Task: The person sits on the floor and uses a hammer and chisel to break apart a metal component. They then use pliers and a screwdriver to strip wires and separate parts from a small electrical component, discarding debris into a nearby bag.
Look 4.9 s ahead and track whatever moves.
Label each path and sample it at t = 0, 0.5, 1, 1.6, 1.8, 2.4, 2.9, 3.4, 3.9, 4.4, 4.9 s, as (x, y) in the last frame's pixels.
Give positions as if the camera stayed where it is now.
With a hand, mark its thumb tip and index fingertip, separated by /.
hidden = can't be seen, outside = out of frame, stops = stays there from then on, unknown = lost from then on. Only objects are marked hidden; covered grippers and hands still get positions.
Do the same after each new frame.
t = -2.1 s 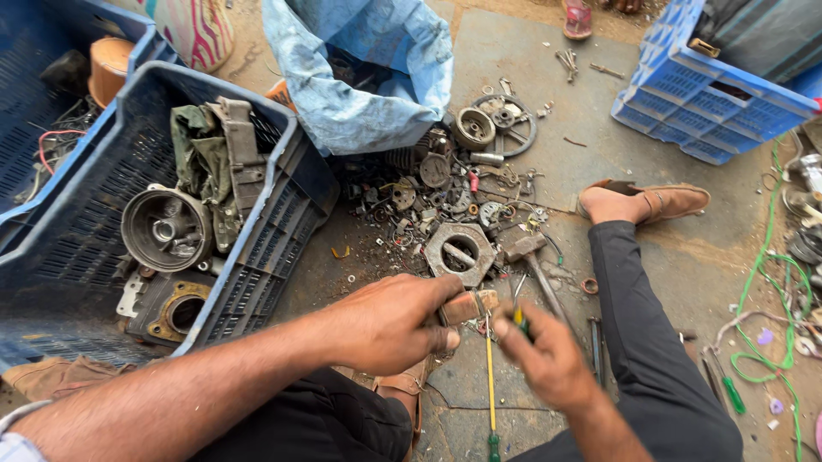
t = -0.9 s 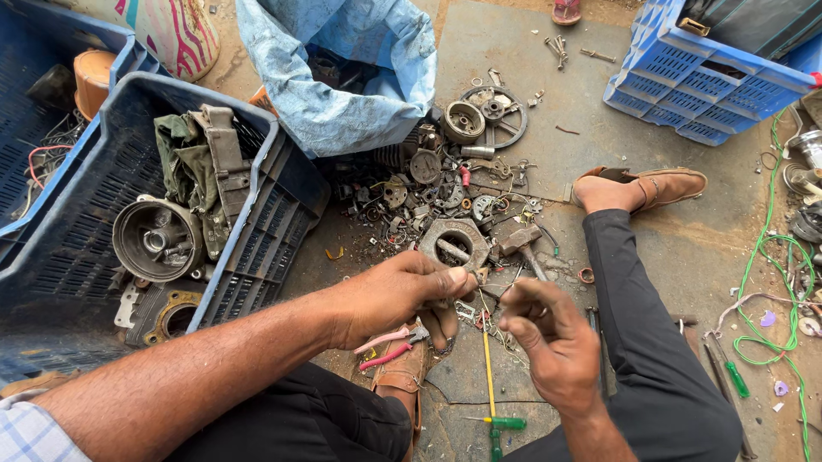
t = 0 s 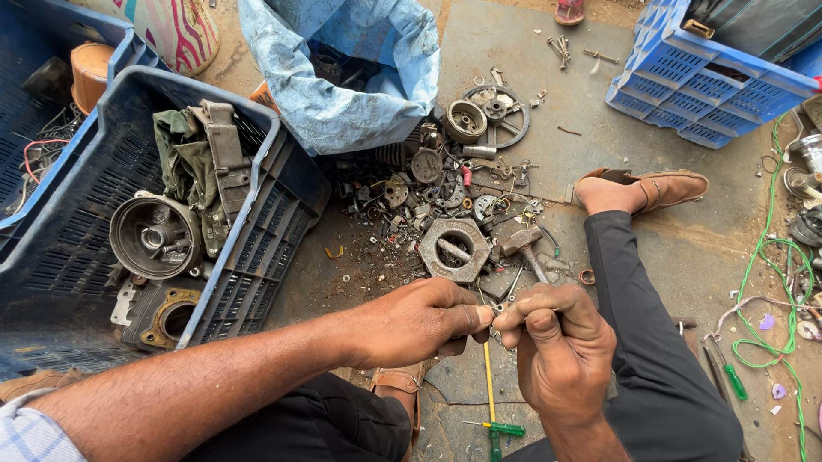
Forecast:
small copper coil component: (492, 321) (466, 318) (464, 319) (456, 319) (459, 315) (459, 317) (482, 286) (480, 284) (476, 286) (443, 254) (434, 246)
left hand: (496, 314)/(467, 350) (471, 289)/(482, 343) (444, 289)/(478, 314) (439, 300)/(473, 313) (442, 300)/(463, 318) (460, 288)/(475, 314) (470, 288)/(478, 294) (457, 249)/(474, 298) (465, 280)/(468, 286) (453, 287)/(452, 268) (432, 245)/(446, 239)
right hand: (537, 313)/(524, 310) (554, 299)/(529, 292) (544, 318)/(517, 311) (519, 337)/(500, 326) (529, 317)/(510, 307) (535, 298)/(521, 285) (567, 285)/(552, 275) (572, 281)/(556, 285) (560, 296)/(544, 290) (550, 292)/(526, 280) (499, 430)/(504, 411)

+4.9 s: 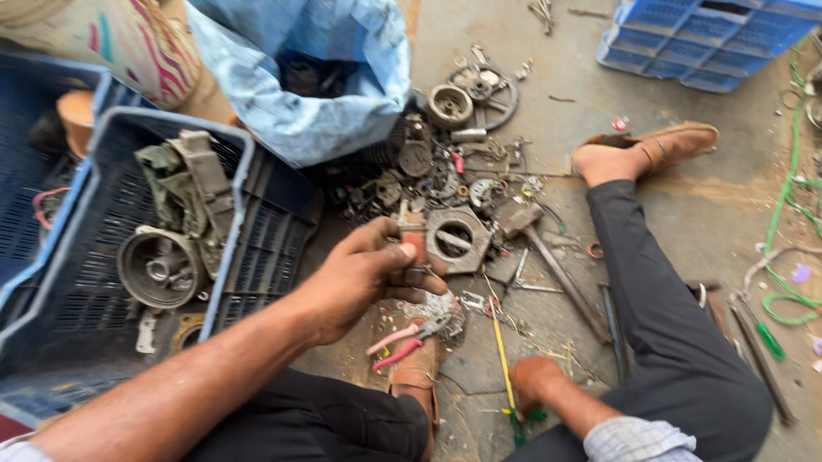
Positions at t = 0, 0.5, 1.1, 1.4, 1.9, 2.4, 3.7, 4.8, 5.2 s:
small copper coil component: (412, 244) (409, 246) (417, 248) (421, 253) (421, 253) (426, 260) (451, 312) (456, 281) (454, 282)
short green-handled screwdriver with yellow collar: (524, 413) (506, 416) (508, 417) (505, 416) (511, 346) (468, 322) (639, 260) hidden hidden
left hand: (409, 244)/(425, 234) (416, 282)/(419, 241) (420, 283)/(424, 260) (426, 285)/(434, 257) (428, 275)/(426, 261) (452, 285)/(430, 274) (482, 344)/(451, 346) (486, 327)/(442, 301) (485, 316)/(437, 304)
right hand: (526, 412)/(530, 391) (529, 416)/(520, 395) (524, 413)/(518, 396) (523, 412)/(522, 404) (495, 325)/(482, 303) (470, 314)/(461, 283) (612, 262)/(605, 252) (496, 349)/(488, 341) (487, 341)/(484, 341)

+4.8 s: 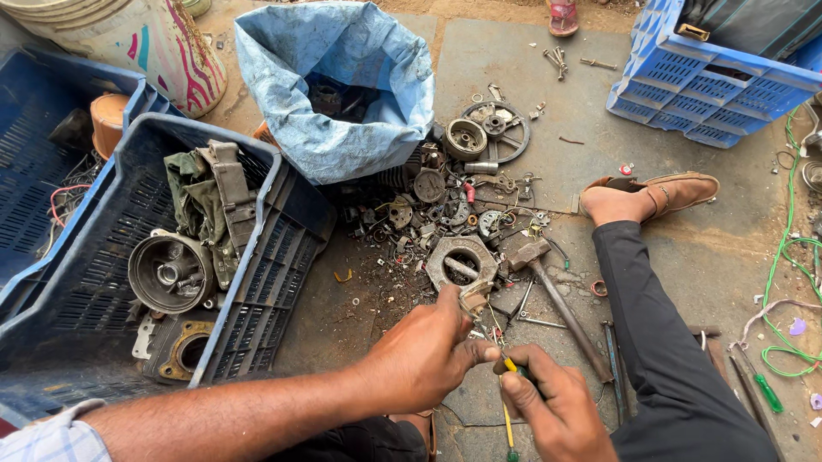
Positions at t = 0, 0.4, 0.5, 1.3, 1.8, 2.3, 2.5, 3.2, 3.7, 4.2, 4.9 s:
small copper coil component: (470, 304) (468, 306) (468, 300) (463, 323) (465, 321) (476, 335) (464, 341) (480, 334) (492, 339) (466, 325) (449, 260)
short green-handled screwdriver with yellow collar: (510, 364) (501, 359) (500, 355) (511, 362) (509, 369) (508, 369) (554, 345) (528, 359) (530, 313) (610, 287) (541, 302)
left hand: (497, 351)/(455, 323) (497, 341)/(449, 326) (497, 334)/(451, 323) (482, 362)/(452, 343) (492, 349)/(452, 338) (499, 360)/(461, 355) (478, 372)/(449, 354) (486, 361)/(469, 343) (486, 359)/(480, 341) (457, 336)/(451, 320) (452, 268)/(450, 258)
right hand: (504, 374)/(495, 366) (495, 366)/(492, 367) (492, 361)/(491, 360) (505, 363)/(508, 358) (502, 377)/(499, 375) (497, 371)/(492, 368) (537, 353)/(525, 352) (504, 347)/(516, 340) (516, 327)/(509, 329) (578, 302)/(572, 315) (521, 300)/(513, 278)

